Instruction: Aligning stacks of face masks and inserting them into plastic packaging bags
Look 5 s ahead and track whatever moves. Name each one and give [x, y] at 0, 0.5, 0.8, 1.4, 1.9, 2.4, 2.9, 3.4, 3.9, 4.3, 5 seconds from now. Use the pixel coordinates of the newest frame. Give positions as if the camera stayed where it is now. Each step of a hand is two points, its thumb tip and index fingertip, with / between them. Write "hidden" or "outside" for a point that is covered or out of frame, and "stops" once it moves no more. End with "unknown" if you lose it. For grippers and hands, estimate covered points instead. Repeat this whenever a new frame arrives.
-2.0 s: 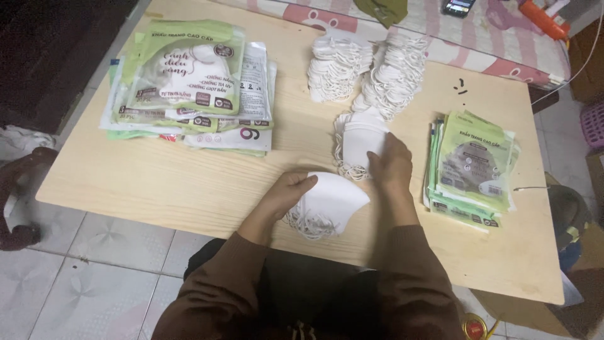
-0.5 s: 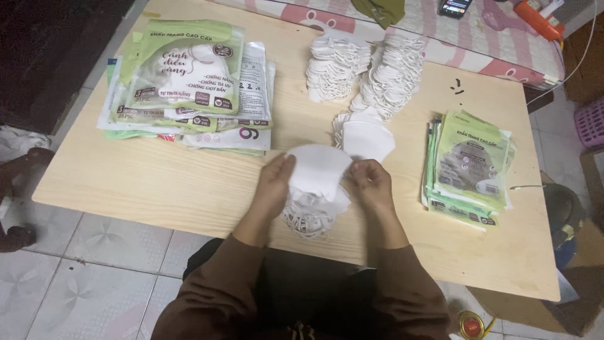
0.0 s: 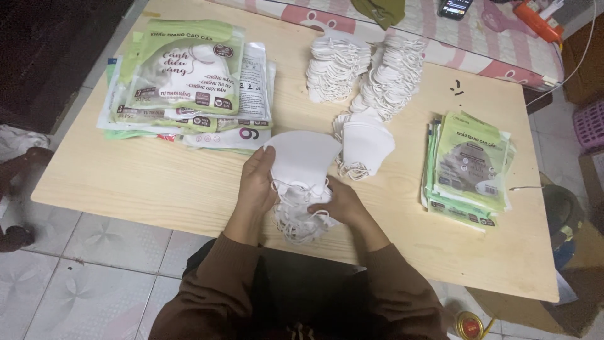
stack of white face masks: [302, 175] [324, 185] [322, 189] [323, 191] [321, 190] [323, 194] [325, 191] [326, 193] [327, 194] [328, 194] [323, 195]
small pile of white face masks: [304, 210] [362, 158] stops
white face mask: hidden hidden hidden [359, 164] [381, 157] [334, 191] [329, 187] [331, 192] hidden hidden hidden
white face mask: hidden hidden hidden hidden hidden hidden hidden hidden hidden [356, 162] [367, 170]
left hand: [271, 148]/[281, 142] [302, 165]/[313, 163] [308, 169]/[317, 168] [312, 170]/[320, 174] [309, 169]/[317, 172] [308, 168]/[317, 168] [311, 171]/[320, 171] [310, 170]/[319, 169] [316, 176]/[322, 173] stops
right hand: [305, 210]/[316, 179] [363, 167]/[382, 141] [364, 163]/[374, 147] [376, 159]/[377, 159] [404, 156]/[414, 154] [351, 175]/[352, 170] [348, 172]/[350, 167] [347, 175]/[346, 167] [363, 163]/[367, 152] [367, 166]/[374, 156] [383, 165]/[388, 162]

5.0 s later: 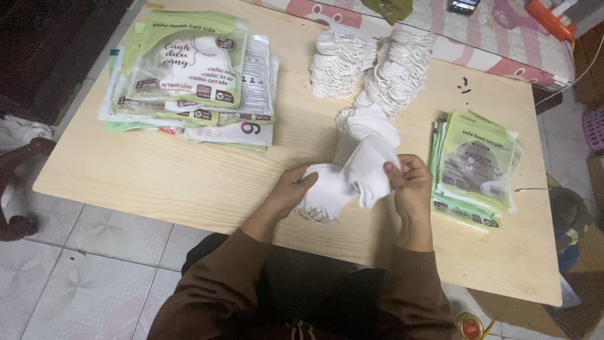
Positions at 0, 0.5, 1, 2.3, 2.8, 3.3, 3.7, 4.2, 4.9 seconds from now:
white face mask: [371, 168] [331, 188] hidden hidden hidden hidden hidden hidden hidden
white face mask: hidden hidden hidden hidden [358, 162] [379, 153] [332, 193] hidden hidden
white face mask: hidden hidden hidden hidden hidden hidden hidden [361, 159] [356, 185]
left hand: [317, 173]/[322, 172] [318, 166]/[326, 165] [320, 173]/[325, 171] [321, 173]/[324, 171] [313, 181]/[318, 157] [315, 181]/[323, 174] [322, 171]/[326, 171] [324, 174]/[324, 176] [314, 167]/[321, 173]
right hand: [387, 163]/[392, 161] [339, 182]/[344, 177] [367, 171]/[383, 154] [356, 164]/[359, 159] [369, 167]/[378, 162] [398, 157]/[402, 152] [342, 179]/[342, 175] [369, 171]/[387, 154] [367, 171]/[371, 168]

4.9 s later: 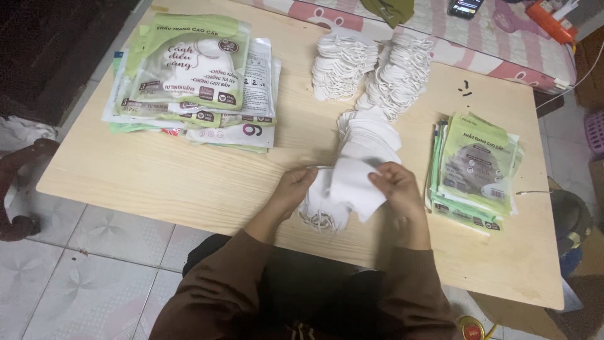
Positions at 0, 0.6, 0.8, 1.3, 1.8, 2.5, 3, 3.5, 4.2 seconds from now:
stack of white face masks: [322, 201] [331, 199] [331, 198] [330, 194] [333, 194] [333, 193] [332, 193] [325, 195] [330, 191]
white face mask: hidden hidden [359, 161] [388, 162] [341, 190] hidden hidden hidden hidden
white face mask: hidden hidden hidden hidden hidden [365, 157] [368, 158] [372, 171] [335, 184]
left hand: [316, 169]/[322, 174] [324, 179]/[326, 178] [325, 180]/[327, 176] [323, 170]/[328, 166] [319, 173]/[327, 176] [319, 172]/[325, 173] [320, 171]/[326, 172] [318, 172]/[323, 170] [317, 166]/[322, 163]
right hand: [368, 173]/[372, 170] [364, 165]/[374, 157] [364, 173]/[380, 157] [411, 159]/[417, 159] [353, 178]/[356, 174] [372, 170]/[391, 153] [387, 160]/[396, 155] [400, 164]/[406, 158] [356, 174]/[359, 168]

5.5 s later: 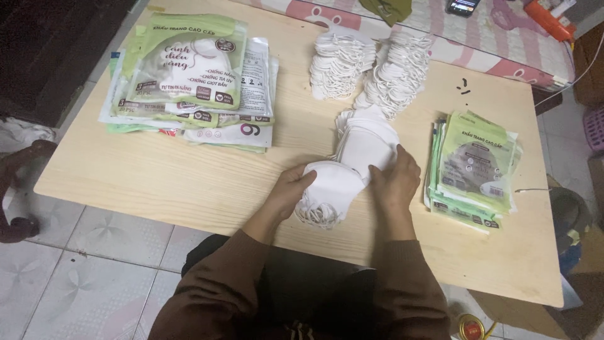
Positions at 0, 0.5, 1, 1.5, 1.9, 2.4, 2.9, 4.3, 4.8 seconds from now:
white face mask: [365, 153] [377, 147] [343, 181] [336, 182] [350, 180] hidden hidden hidden hidden
white face mask: hidden hidden hidden hidden hidden [363, 151] [365, 151] [336, 183] [357, 175]
right hand: [374, 168]/[399, 146] [400, 156]/[408, 156] [363, 174]/[366, 167] [357, 176]/[360, 172] [367, 170]/[369, 168] [375, 162]/[382, 155] [382, 163]/[397, 150] [363, 173]/[365, 168] [378, 167]/[380, 162]

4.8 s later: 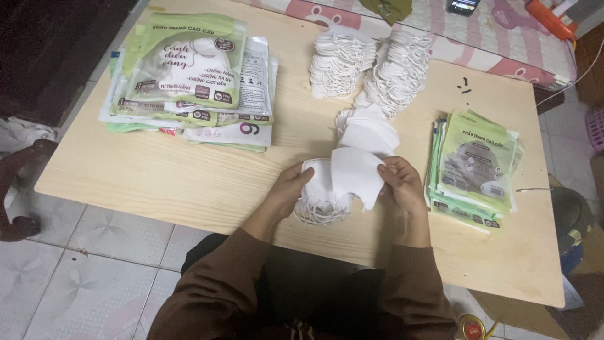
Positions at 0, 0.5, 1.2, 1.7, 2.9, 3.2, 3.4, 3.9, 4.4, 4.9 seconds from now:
stack of white face masks: [320, 193] [331, 190] [330, 190] [328, 186] [324, 183] [319, 180] [318, 188] [325, 195] [330, 186] [337, 192]
white face mask: hidden [363, 146] [383, 149] [331, 177] hidden hidden hidden hidden hidden hidden
left hand: [313, 169]/[317, 164] [318, 172]/[319, 163] [318, 173]/[319, 164] [317, 168]/[317, 163] [308, 167]/[309, 157] [303, 163]/[300, 151] [310, 171]/[310, 155] [302, 158]/[318, 167] [304, 161]/[319, 158] [291, 149]/[304, 157]
right hand: [378, 166]/[380, 162] [370, 162]/[373, 158] [413, 154]/[420, 155] [357, 168]/[360, 165] [370, 167]/[393, 143] [348, 197]/[345, 154] [330, 192]/[331, 176] [336, 204]/[339, 187] [336, 203]/[342, 185] [342, 189]/[350, 181]

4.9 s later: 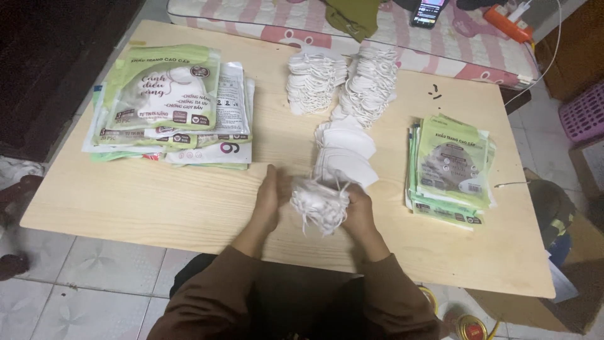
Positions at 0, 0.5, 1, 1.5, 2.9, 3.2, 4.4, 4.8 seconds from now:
stack of white face masks: [318, 202] [306, 194] [319, 191] [298, 213] stops
left hand: [269, 164]/[285, 171] [297, 186]/[295, 173] [297, 177]/[300, 165] [284, 174]/[293, 182] [286, 174]/[305, 187] [287, 175]/[306, 188] [286, 177]/[300, 187] [289, 174]/[308, 187]
right hand: [322, 199]/[329, 190] [347, 191]/[332, 181] [330, 193]/[336, 182] [299, 223]/[302, 208] [309, 214]/[305, 200] [308, 214]/[303, 198] [308, 218]/[305, 199] [313, 212]/[308, 195]

